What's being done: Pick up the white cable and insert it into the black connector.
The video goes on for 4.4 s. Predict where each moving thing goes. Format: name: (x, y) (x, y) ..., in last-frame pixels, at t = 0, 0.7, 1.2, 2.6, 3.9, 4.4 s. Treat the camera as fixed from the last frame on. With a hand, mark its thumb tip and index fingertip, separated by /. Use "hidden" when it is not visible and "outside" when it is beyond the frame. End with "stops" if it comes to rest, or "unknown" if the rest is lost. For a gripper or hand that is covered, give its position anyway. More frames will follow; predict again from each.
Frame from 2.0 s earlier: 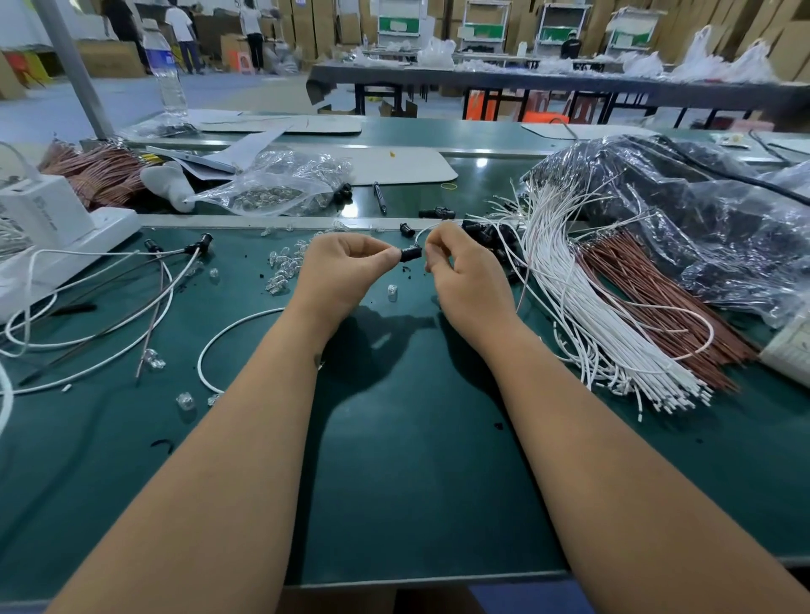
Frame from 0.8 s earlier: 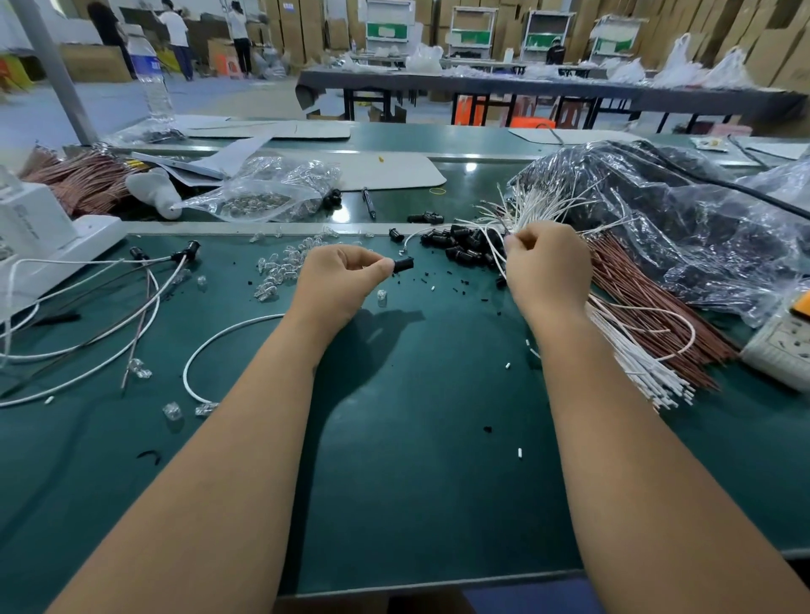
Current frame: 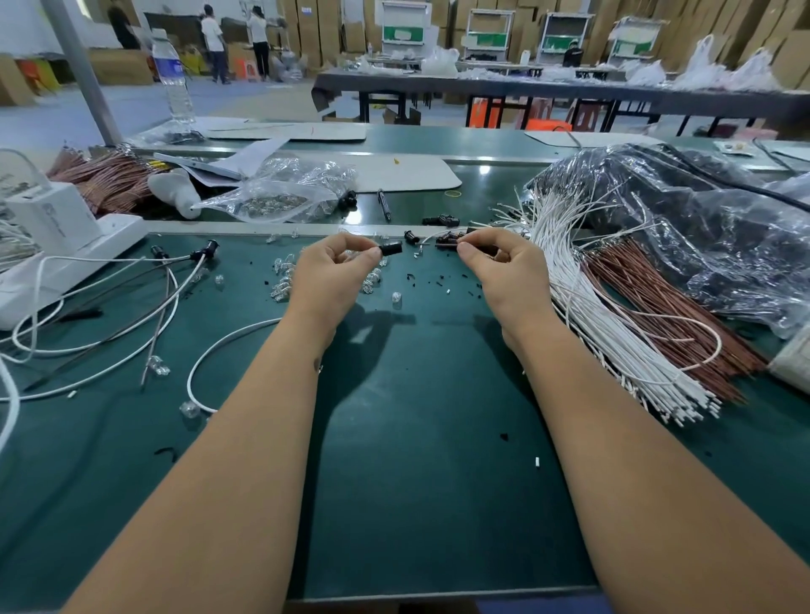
black connector: (390, 249) (412, 265) (421, 264) (415, 269) (427, 265) (423, 261)
white cable: (213, 347) (220, 342) (229, 333) (223, 326) (214, 343) (213, 344)
brown wire: (487, 252) (472, 271) (397, 266) (383, 276) (324, 321) (316, 323)
left hand: (379, 250)/(381, 254) (401, 259)/(400, 266) (405, 270)/(404, 268) (398, 269)/(398, 283) (410, 271)/(413, 292) (407, 265)/(412, 285)
right hand: (458, 243)/(457, 242) (439, 264)/(430, 261) (425, 273)/(415, 251) (421, 274)/(418, 257) (441, 258)/(436, 264) (431, 264)/(431, 268)

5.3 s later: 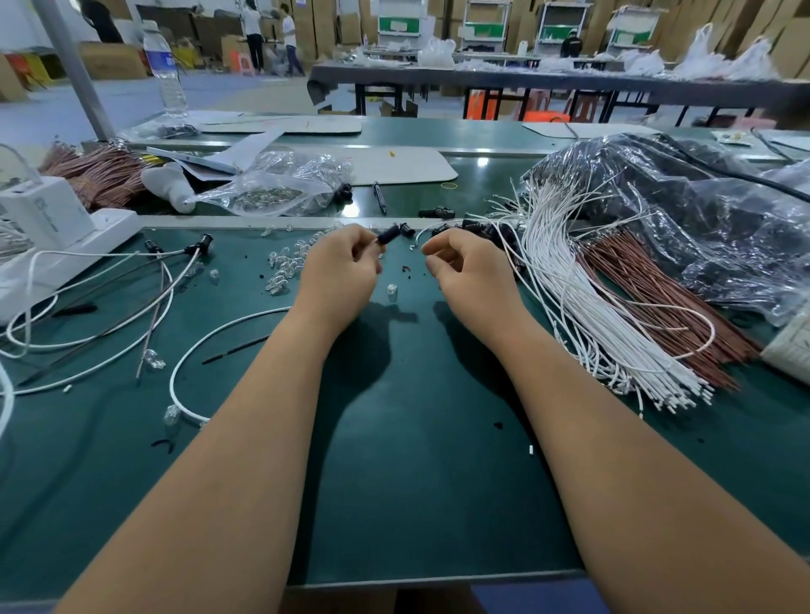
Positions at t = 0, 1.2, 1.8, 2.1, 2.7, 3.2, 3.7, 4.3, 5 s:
black connector: (389, 234) (410, 263) (410, 263) (413, 264) (410, 265) (418, 267) (416, 268) (415, 260) (409, 249)
left hand: (375, 244)/(383, 253) (396, 266)/(406, 282) (396, 265)/(407, 281) (397, 267)/(408, 281) (394, 266)/(404, 281) (408, 272)/(405, 289) (403, 272)/(408, 286) (404, 264)/(410, 273) (397, 250)/(405, 265)
right hand: (431, 257)/(421, 252) (434, 250)/(433, 246) (435, 256)/(430, 252) (436, 256)/(432, 252) (426, 259)/(427, 264) (430, 260)/(430, 268) (425, 263)/(425, 269) (427, 250)/(426, 257) (419, 243)/(416, 242)

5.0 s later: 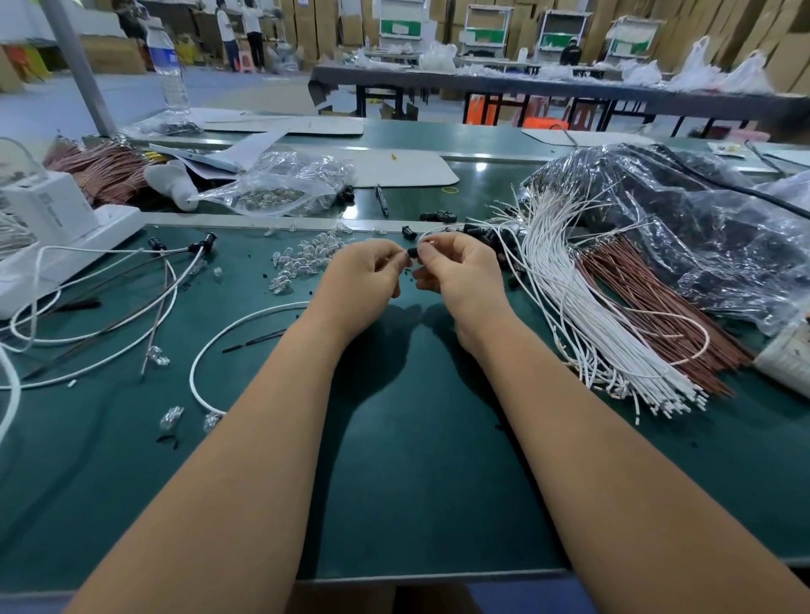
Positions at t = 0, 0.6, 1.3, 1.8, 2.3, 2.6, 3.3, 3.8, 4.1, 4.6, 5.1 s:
black connector: (413, 252) (297, 184) (245, 223) (212, 247) stops
white cable: (225, 332) (149, 333) (96, 329) (67, 327) stops
brown wire: (316, 311) (185, 237) (170, 282) (162, 306) stops
white cable: hidden hidden hidden hidden (529, 231) (469, 237) (421, 244) (408, 306) (430, 319) (430, 325) (428, 325)
black connector: hidden hidden hidden hidden hidden hidden hidden hidden hidden (473, 266) (432, 237)
left hand: (400, 253)/(408, 268) (246, 155)/(259, 148) (239, 198)/(247, 209) (415, 259)/(433, 265) (415, 263)/(438, 267) (421, 257)/(440, 261) (398, 229)/(373, 228) (388, 226)/(405, 223) (395, 246)/(400, 232) (388, 266)/(414, 249) (416, 264)/(422, 245)
right hand: (422, 247)/(419, 246) (331, 286)/(318, 282) (331, 281)/(317, 287) (491, 261)/(489, 247) (530, 237)/(519, 239) (495, 238)/(488, 218) (435, 253)/(420, 244) (451, 275)/(450, 279) (486, 279)/(484, 264) (482, 282)/(488, 266) (433, 249)/(469, 201)

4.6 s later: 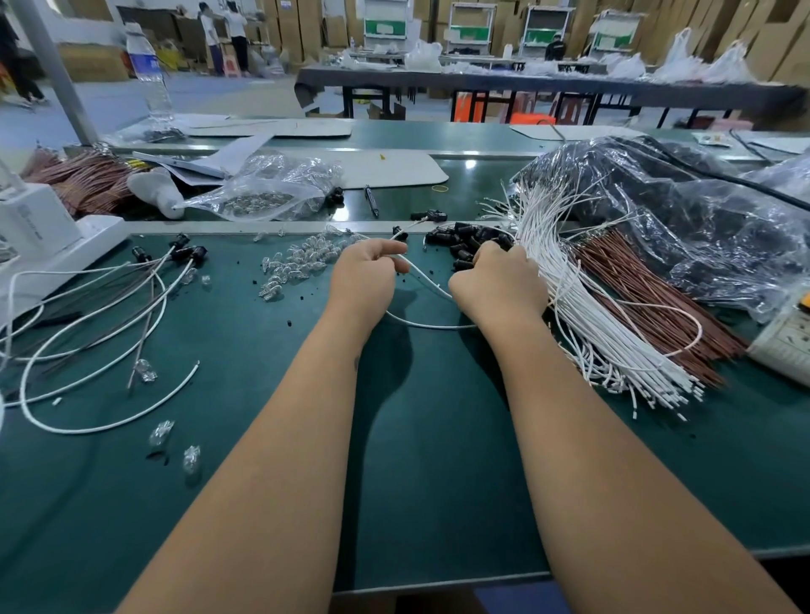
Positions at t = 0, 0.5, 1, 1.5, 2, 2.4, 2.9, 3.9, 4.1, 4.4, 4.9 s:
white cable: (424, 325) (422, 326) (421, 325) (400, 317) (405, 268) (423, 305) (410, 339) (411, 346) (411, 347) (408, 355) (400, 363)
black connector: (466, 265) (423, 237) (400, 236) (331, 202) (351, 227) (370, 237) (372, 239) (394, 239) (400, 244) (400, 232) (409, 239)
left hand: (380, 268)/(405, 249) (408, 265)/(414, 245) (398, 234)/(408, 241) (337, 218)/(354, 240) (362, 220)/(369, 250) (381, 233)/(383, 249) (386, 238)/(370, 237) (399, 249)/(403, 231) (402, 250)/(405, 231) (394, 243)/(387, 214) (403, 238)/(392, 228)
right hand: (475, 280)/(480, 264) (425, 248)/(458, 199) (452, 248)/(441, 226) (403, 260)/(396, 265) (402, 258)/(387, 252) (490, 236)/(475, 221) (419, 230)/(410, 233) (432, 243)/(426, 249) (437, 244)/(430, 246) (427, 235)/(426, 242) (423, 250)/(411, 232)

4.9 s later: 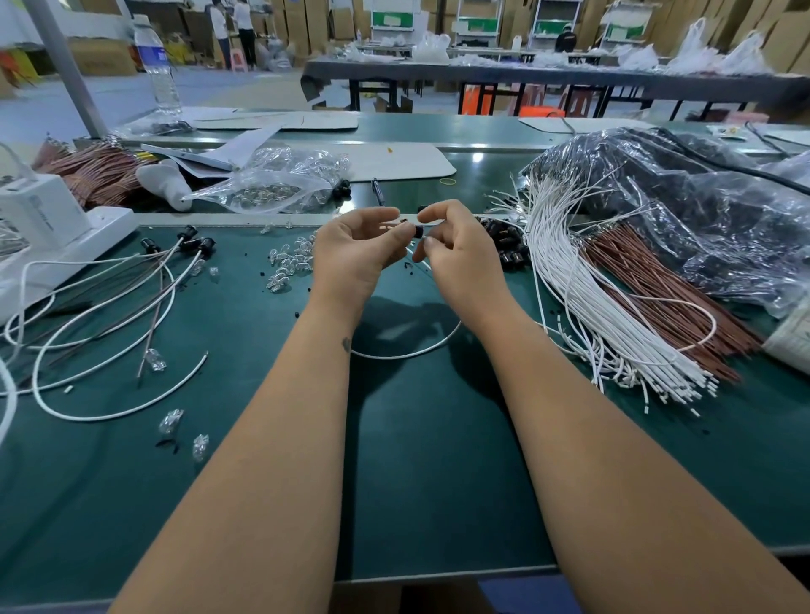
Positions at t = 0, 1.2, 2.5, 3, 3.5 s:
white cable: (408, 356) (360, 204) (235, 319) (225, 325) (225, 328)
black connector: (418, 232) (445, 223) (403, 246) (393, 245) (402, 243)
left hand: (412, 230)/(400, 220) (302, 203)/(305, 195) (383, 241)/(394, 243) (373, 242)/(387, 246) (383, 244)/(397, 250)
right hand: (431, 242)/(420, 224) (451, 225)/(445, 219) (413, 250)/(415, 238) (422, 243)/(420, 240) (439, 231)/(428, 234)

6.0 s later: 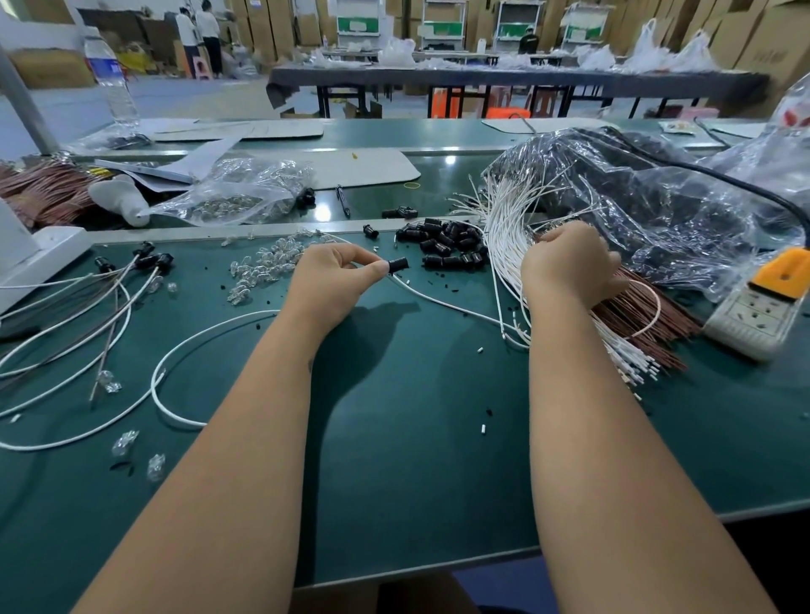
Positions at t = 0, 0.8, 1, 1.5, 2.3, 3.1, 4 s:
white cable: (187, 341) (181, 349) (169, 354) (175, 354) (167, 355) (176, 349) (193, 333)
black connector: (397, 265) (345, 209) (314, 201) (361, 223) (366, 239) (382, 245) (406, 236)
brown wire: (607, 272) (437, 180) (418, 217) (401, 224) (458, 215) (463, 211) (394, 243)
left hand: (388, 260)/(387, 267) (331, 216)/(337, 223) (304, 210)/(307, 214) (349, 225)/(346, 235) (351, 240)/(356, 249) (368, 245)/(372, 253) (333, 269)/(327, 282)
right hand: (558, 249)/(553, 238) (488, 168)/(481, 167) (464, 204)/(463, 198) (379, 231)/(381, 233) (432, 224)/(427, 223) (400, 235)/(400, 235) (410, 222)/(407, 234)

